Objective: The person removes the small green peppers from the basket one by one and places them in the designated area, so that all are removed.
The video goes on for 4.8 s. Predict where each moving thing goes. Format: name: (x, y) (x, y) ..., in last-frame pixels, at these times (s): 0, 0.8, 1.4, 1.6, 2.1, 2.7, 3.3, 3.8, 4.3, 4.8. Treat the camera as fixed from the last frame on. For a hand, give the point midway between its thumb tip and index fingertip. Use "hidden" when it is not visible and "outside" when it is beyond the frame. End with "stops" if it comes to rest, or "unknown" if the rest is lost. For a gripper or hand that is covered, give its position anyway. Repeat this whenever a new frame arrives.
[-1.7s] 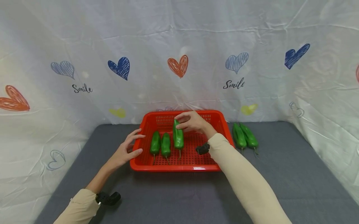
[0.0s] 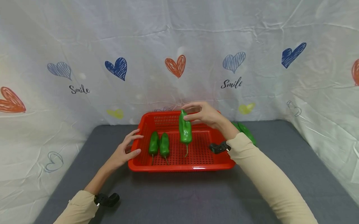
small green pepper: (185, 129) (204, 130) (221, 128) (225, 127) (238, 129) (251, 132) (258, 132) (259, 133) (258, 134) (256, 135)
right hand: (182, 114) (200, 115) (219, 112) (223, 112) (235, 113) (249, 117) (256, 119) (258, 121) (256, 123) (255, 124)

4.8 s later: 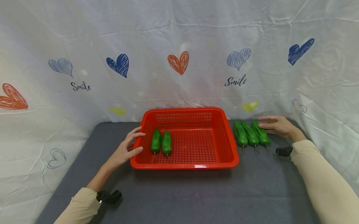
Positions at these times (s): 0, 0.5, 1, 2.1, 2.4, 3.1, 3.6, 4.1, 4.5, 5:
right hand: (259, 122) (264, 119) (257, 111) (222, 104) (213, 102) (189, 103) (178, 110) (172, 116) (170, 119) (169, 124)

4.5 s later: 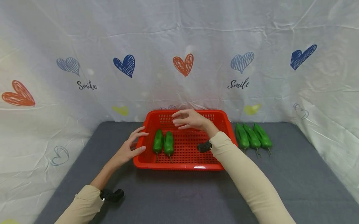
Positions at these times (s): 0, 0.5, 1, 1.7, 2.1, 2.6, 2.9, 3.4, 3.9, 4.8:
right hand: (173, 120) (172, 124) (173, 129) (169, 132) (166, 132) stops

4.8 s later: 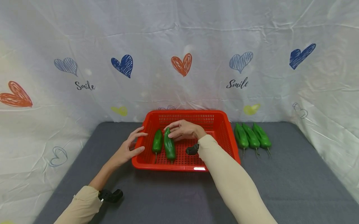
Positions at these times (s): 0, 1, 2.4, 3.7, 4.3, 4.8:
small green pepper: (169, 146) (168, 131) (192, 124) (219, 117) (236, 119) (251, 127)
right hand: (166, 134) (166, 119) (190, 109) (219, 103) (235, 104) (250, 112)

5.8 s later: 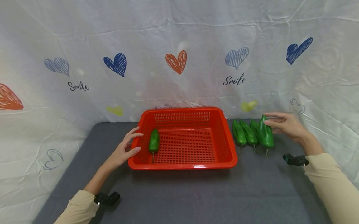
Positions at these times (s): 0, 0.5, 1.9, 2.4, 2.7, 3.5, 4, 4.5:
small green pepper: (265, 133) (272, 132) (272, 132) stops
right hand: (264, 119) (270, 119) (269, 121) (269, 121) (272, 120) (262, 110) (246, 105) (228, 101)

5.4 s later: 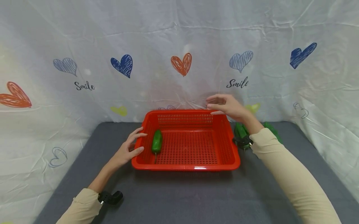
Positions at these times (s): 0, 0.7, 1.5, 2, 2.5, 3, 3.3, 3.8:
right hand: (207, 104) (187, 109) (169, 120) (164, 125) (159, 131) (156, 134) (155, 134) (153, 133)

